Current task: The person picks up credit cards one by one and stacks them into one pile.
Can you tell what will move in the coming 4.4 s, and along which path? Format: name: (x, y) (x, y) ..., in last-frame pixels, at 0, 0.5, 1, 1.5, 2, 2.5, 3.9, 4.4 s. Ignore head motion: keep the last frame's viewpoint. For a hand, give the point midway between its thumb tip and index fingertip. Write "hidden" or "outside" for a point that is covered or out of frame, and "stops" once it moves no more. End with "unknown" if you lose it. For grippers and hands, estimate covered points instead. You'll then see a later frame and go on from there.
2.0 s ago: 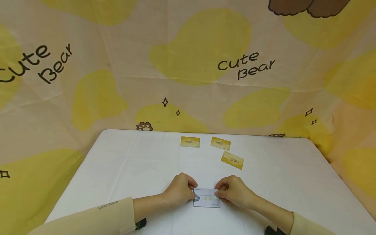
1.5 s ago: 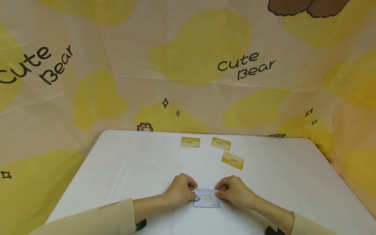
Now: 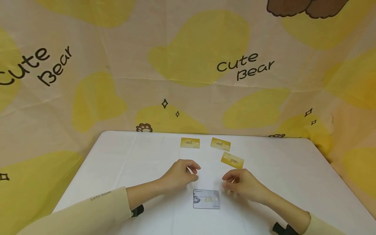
left hand: (197, 175) (204, 163) (208, 156) (213, 150) (222, 154) (224, 156) (221, 157) (220, 156)
right hand: (221, 185) (228, 178) (234, 170) (239, 165) stops

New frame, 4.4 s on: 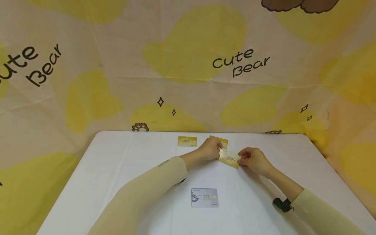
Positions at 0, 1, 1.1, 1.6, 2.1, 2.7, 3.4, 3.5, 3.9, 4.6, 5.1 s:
yellow credit card: (229, 159) (227, 157) (226, 158) (224, 161) (220, 163) (215, 168) (211, 176) (210, 178) (208, 184) (205, 194) (205, 197)
left hand: (217, 153) (217, 152) (217, 151) (214, 155) (209, 157) (204, 162) (199, 171) (198, 172) (196, 178) (194, 189) (193, 194)
right hand: (237, 160) (236, 157) (235, 156) (232, 158) (228, 160) (224, 165) (220, 172) (219, 173) (216, 179) (212, 189) (212, 192)

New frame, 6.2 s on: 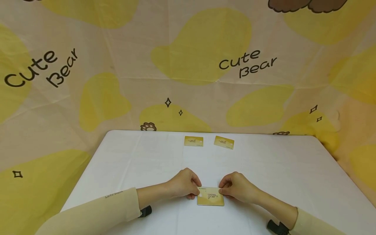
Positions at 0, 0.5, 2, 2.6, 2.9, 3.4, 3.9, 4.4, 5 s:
left hand: (197, 193) (198, 185) (180, 138) (179, 133) (181, 132) (182, 132) (184, 139) stops
right hand: (218, 193) (217, 187) (215, 138) (211, 130) (206, 129) (203, 134) (200, 140) stops

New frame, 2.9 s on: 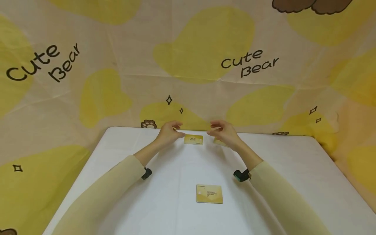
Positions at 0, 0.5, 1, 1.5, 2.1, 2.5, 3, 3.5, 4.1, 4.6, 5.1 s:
yellow credit card: (194, 139) (194, 139) (194, 139) (194, 139) (194, 139) (194, 139) (195, 139) (195, 139) (195, 140) (196, 141) (199, 144)
left hand: (181, 130) (183, 130) (184, 137) (184, 139) (185, 140) (185, 140) (184, 140) (183, 137) (184, 137) (185, 139) (189, 143)
right hand: (207, 128) (203, 133) (200, 139) (199, 141) (199, 142) (199, 141) (200, 140) (200, 139) (201, 139) (202, 140) (207, 143)

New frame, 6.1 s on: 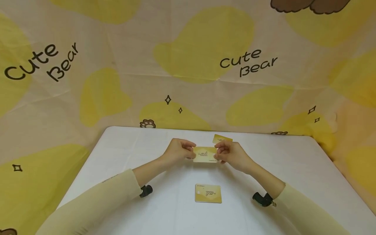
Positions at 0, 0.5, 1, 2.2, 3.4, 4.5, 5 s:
yellow credit card: (205, 155) (207, 161) (210, 169) (210, 186) (208, 192) stops
left hand: (193, 152) (195, 159) (198, 166) (198, 183) (195, 189) (194, 189) (193, 173)
right hand: (213, 153) (215, 159) (218, 167) (217, 183) (215, 190) (215, 191) (221, 182)

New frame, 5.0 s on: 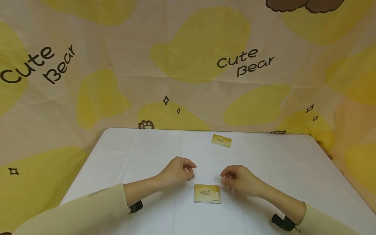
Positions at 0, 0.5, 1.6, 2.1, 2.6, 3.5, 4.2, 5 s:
left hand: (192, 174) (192, 155) (196, 133) (199, 127) (205, 128) (212, 135) (212, 140) (211, 139)
right hand: (220, 182) (225, 166) (231, 143) (232, 136) (231, 135) (227, 142) stops

